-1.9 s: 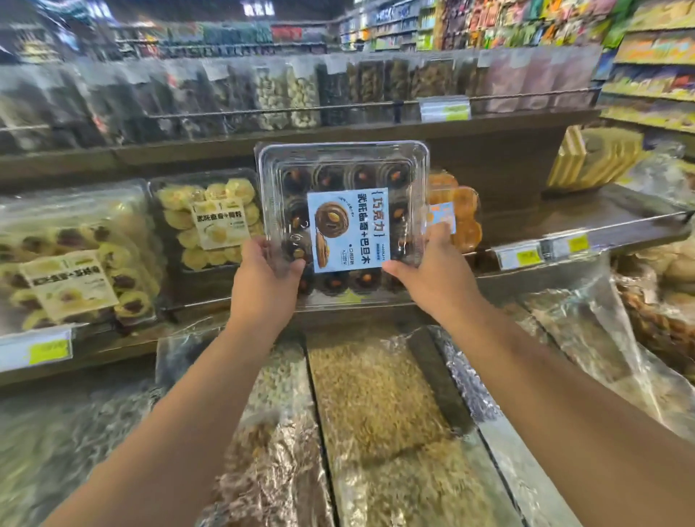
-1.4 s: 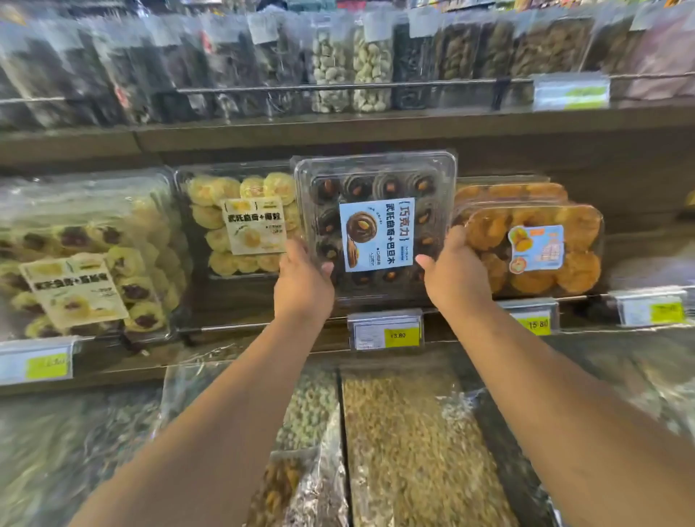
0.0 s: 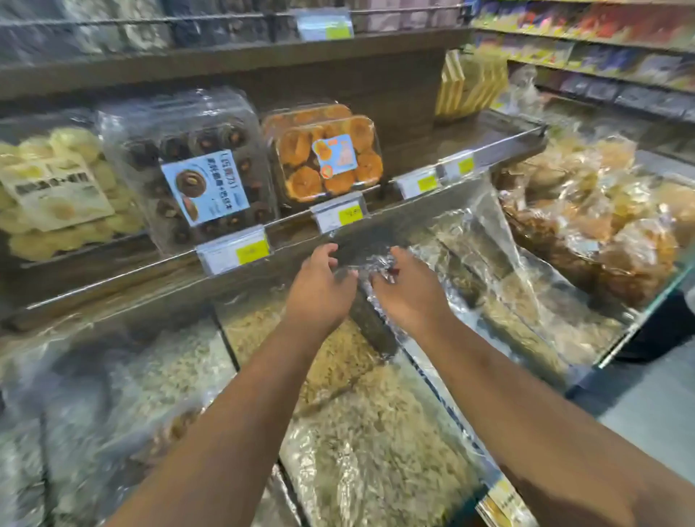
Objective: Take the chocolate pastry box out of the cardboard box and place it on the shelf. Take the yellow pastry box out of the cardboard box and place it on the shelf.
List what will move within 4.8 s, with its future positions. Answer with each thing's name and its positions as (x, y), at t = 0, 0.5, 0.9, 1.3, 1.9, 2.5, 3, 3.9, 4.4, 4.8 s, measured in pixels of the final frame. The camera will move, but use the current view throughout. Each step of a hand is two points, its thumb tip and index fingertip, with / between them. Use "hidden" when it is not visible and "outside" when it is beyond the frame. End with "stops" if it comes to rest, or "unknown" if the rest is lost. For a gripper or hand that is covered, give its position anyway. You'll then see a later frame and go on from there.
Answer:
square yellow pastry box: hidden (521, 509) (521, 509) (521, 509) (521, 509) (523, 517) (580, 513) (694, 461) (521, 368) (341, 313)
left hand: (353, 270)/(334, 247) (584, 368)/(568, 338) outside/(690, 402) (647, 470)/(633, 455) (528, 504)/(526, 495) (514, 509)/(491, 493) (561, 496)/(553, 493) (672, 440)/(665, 447) (508, 377)/(494, 388) (268, 335)/(255, 362)
right hand: (374, 272)/(385, 254) (604, 375)/(619, 360) outside (674, 491)/(681, 483) outside outside outside outside (683, 448)/outside (452, 377)/(477, 370)

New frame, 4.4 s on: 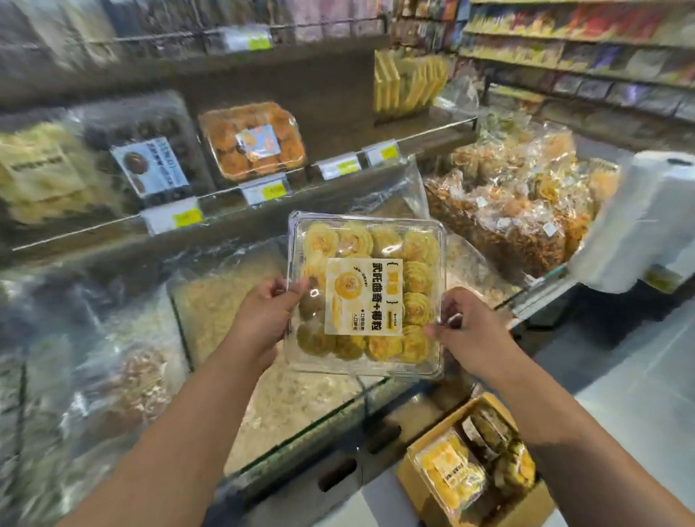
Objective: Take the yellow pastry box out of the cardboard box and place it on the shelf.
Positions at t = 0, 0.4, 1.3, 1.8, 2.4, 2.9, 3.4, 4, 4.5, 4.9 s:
square yellow pastry box: (366, 296) (211, 253) (15, 184) (57, 194) (63, 182) (63, 181) (70, 190) stops
left hand: (305, 280)/(302, 290) (110, 238)/(112, 263) outside outside (33, 219)/outside (36, 224)/(11, 202) (55, 234)/(40, 210) (275, 326)/(279, 304) (497, 398)/(482, 382) (501, 427)/(491, 413)
right hand: (427, 326)/(446, 322) (251, 273)/(266, 267) (44, 171)/(60, 161) (67, 189)/(82, 166) (64, 222)/(50, 193) (62, 220)/(62, 194) (78, 239)/(86, 212) (319, 329)/(334, 310) (512, 388)/(522, 371) (537, 438)/(548, 432)

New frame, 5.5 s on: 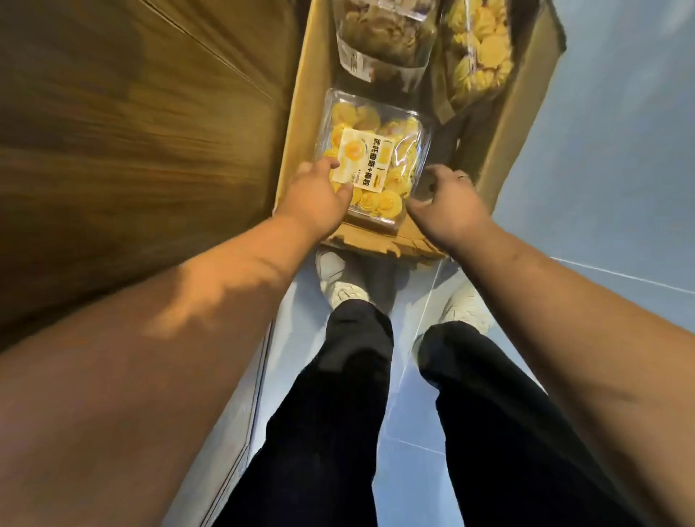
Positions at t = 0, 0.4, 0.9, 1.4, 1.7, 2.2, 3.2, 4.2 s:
square yellow pastry box: (371, 161) (373, 159) (377, 168) (392, 57) hidden hidden hidden hidden
left hand: (348, 184)/(333, 163) (357, 179)/(322, 144) (343, 158)/(304, 154) (234, 65)/(147, 78) unknown
right hand: (410, 201)/(427, 167) (386, 204)/(417, 177) (399, 189)/(435, 178) (530, 136)/(670, 19) unknown

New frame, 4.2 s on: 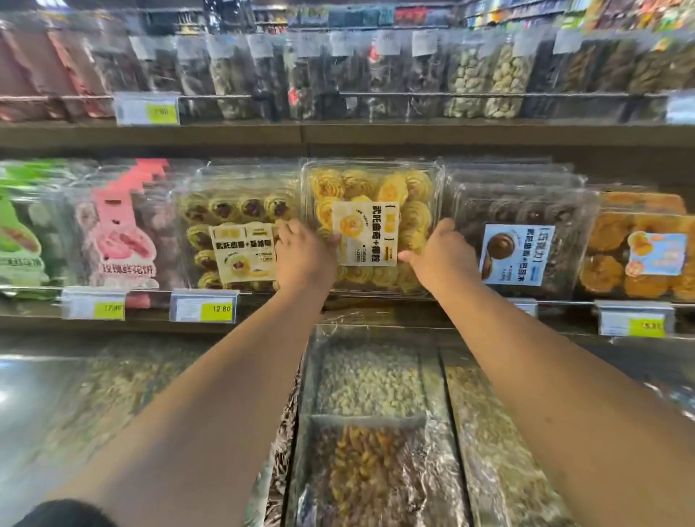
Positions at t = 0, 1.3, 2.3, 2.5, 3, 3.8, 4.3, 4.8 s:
square yellow pastry box: (371, 226) (366, 228) (455, 293) hidden hidden hidden hidden hidden
left hand: (335, 228)/(287, 217) (368, 283)/(345, 253) outside outside outside outside outside outside
right hand: (400, 251)/(438, 234) (397, 284)/(416, 227) outside outside outside outside outside outside

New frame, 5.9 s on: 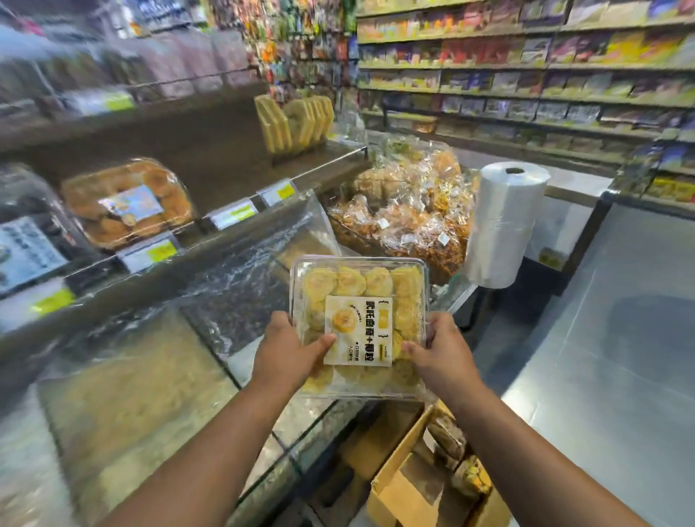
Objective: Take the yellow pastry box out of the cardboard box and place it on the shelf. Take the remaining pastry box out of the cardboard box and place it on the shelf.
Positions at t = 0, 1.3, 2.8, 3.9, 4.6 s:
square yellow pastry box: (359, 327) outside outside outside hidden
left hand: (332, 333)/(295, 325) outside outside outside (329, 362)/(329, 338)
right hand: (404, 340)/(419, 325) outside outside outside (344, 369)/(360, 351)

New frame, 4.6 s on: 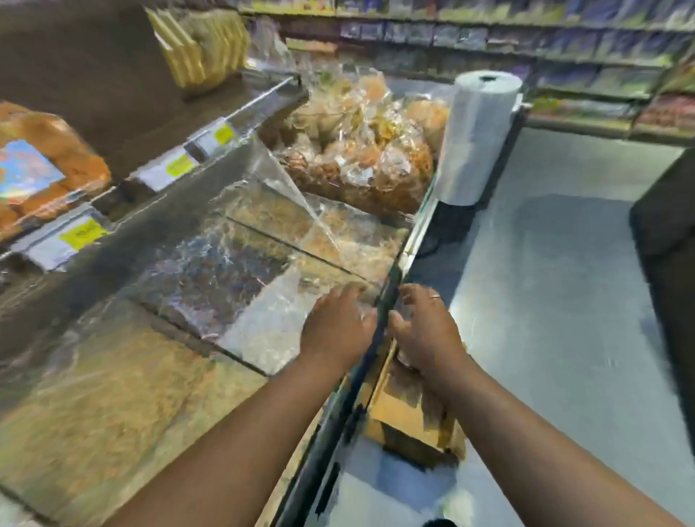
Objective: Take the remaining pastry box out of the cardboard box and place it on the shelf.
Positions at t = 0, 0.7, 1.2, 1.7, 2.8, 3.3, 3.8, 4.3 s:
rectangular cookie box with white and orange band: hidden (488, 326) (460, 358) (455, 360) (503, 236) (416, 171) (242, 73) (148, 97)
left hand: (375, 307)/(362, 285) (481, 326)/(474, 314) (448, 368)/(443, 359) (436, 370)/(430, 361) (464, 254)/(432, 258) (375, 192)/(345, 200) (215, 95)/(177, 95) (131, 117)/(95, 126)
right hand: (389, 310)/(396, 290) (493, 340)/(504, 338) (450, 367)/(469, 364) (443, 370)/(469, 363) (530, 236)/(524, 228) (427, 173)/(422, 156) (270, 84)/(268, 68) (177, 102)/(178, 90)

